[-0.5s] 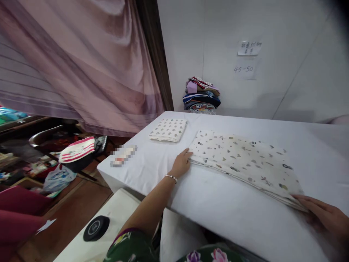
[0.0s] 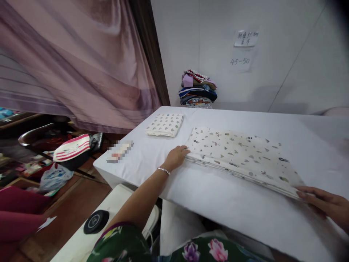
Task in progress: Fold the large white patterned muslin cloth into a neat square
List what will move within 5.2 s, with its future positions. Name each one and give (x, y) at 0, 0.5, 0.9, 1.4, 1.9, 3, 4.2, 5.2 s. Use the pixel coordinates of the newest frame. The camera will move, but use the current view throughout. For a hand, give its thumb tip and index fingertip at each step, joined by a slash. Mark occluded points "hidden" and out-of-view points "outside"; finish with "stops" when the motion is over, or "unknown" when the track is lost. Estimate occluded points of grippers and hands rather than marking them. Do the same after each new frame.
white muslin cloth with small mixed prints: (240, 156) (239, 157) (241, 156) (237, 153) (236, 155) (232, 152) (263, 153) (259, 156)
left hand: (182, 156)/(190, 152) (193, 163)/(196, 153) (208, 173)/(212, 162) (196, 150)/(195, 144) (195, 150)/(195, 145) (191, 141)/(187, 143) (289, 187)/(291, 180) (228, 156)/(232, 145)

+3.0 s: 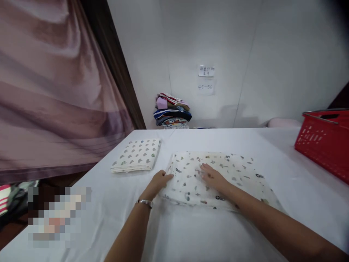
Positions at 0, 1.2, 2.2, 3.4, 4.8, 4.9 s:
white muslin cloth with small mixed prints: (218, 180) (246, 178) (243, 181) (217, 179) (218, 181) (219, 181)
left hand: (173, 175)/(168, 178) (280, 217)/(278, 206) (215, 187)/(216, 172) (186, 174)/(186, 170) (201, 205)/(201, 202) (201, 205)/(201, 202)
right hand: (201, 177)/(199, 169) (273, 186)/(260, 182) unknown

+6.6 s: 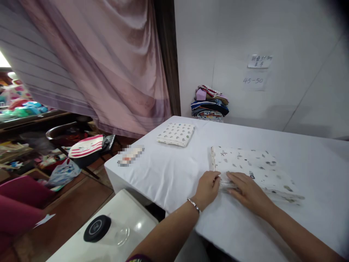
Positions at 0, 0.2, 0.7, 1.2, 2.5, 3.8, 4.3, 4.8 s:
left hand: (219, 179)/(222, 175) (213, 175)/(216, 171) (217, 185)/(216, 183) (218, 182)/(217, 182) (217, 183)/(218, 183) (220, 185)/(220, 183) stops
right hand: (231, 190)/(226, 177) (224, 187)/(219, 177) (225, 186)/(221, 178) (224, 181)/(220, 181) (225, 178)/(223, 181) (224, 183)/(221, 183) (224, 179)/(223, 181) (224, 184)/(222, 183)

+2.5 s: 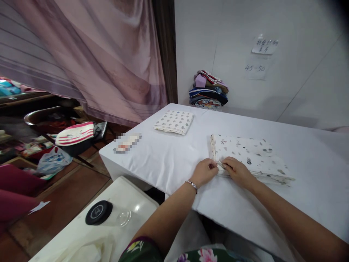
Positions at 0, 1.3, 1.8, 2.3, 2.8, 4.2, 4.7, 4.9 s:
left hand: (217, 169)/(217, 169) (220, 170)/(220, 169) (221, 171)/(220, 170) (220, 170)/(220, 171) (220, 169)/(221, 170) (210, 160)/(213, 158) (211, 139)/(212, 134) (211, 136)/(215, 134)
right hand: (225, 164)/(223, 167) (224, 169)/(220, 168) (225, 165)/(223, 167) (224, 169)/(222, 168) (225, 168)/(225, 170) (225, 174)/(220, 169) (227, 175)/(220, 167) (229, 174)/(220, 167)

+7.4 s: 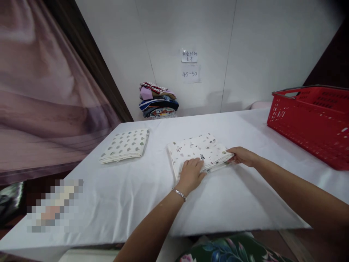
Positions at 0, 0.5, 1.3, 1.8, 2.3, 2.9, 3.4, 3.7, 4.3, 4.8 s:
white muslin cloth with small mixed prints: (198, 155) (197, 154) (199, 156) (201, 157) (201, 159) (203, 158) (205, 150) (205, 151) (204, 149) (202, 150)
left hand: (204, 173)/(204, 163) (199, 171)/(206, 159) (196, 176)/(205, 165) (198, 179)/(202, 168) (191, 166)/(185, 156) (178, 155)/(172, 150) (183, 154)/(172, 148) (175, 151)/(173, 147) (174, 151)/(178, 146) (177, 153)/(178, 153)
right hand: (226, 152)/(225, 155) (226, 149)/(224, 146) (223, 157)/(230, 161) (226, 158)/(232, 159) (209, 153)/(207, 144) (215, 143)/(216, 138) unknown

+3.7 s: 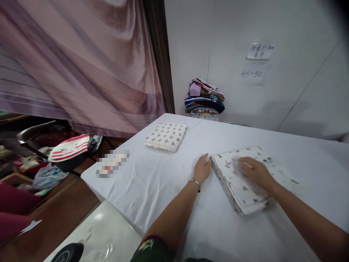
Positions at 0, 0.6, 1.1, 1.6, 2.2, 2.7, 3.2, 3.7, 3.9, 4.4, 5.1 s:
left hand: (211, 161)/(208, 154) (209, 160)/(214, 156) (212, 164)/(213, 164) (222, 175)/(220, 174) (222, 177)/(222, 176) (224, 175)/(223, 178) (223, 174)/(222, 178) (224, 175)/(221, 180) (223, 175)/(222, 180) (220, 173)/(225, 167) (216, 168)/(216, 168)
right hand: (241, 164)/(238, 161) (225, 177)/(221, 173) (225, 175)/(226, 176) (228, 173)/(228, 177) (227, 176)/(226, 175) (230, 175)/(229, 173) (231, 174)/(230, 171) (229, 176)/(226, 174) (227, 180)/(225, 176) (230, 176)/(230, 173) (230, 178)/(229, 169)

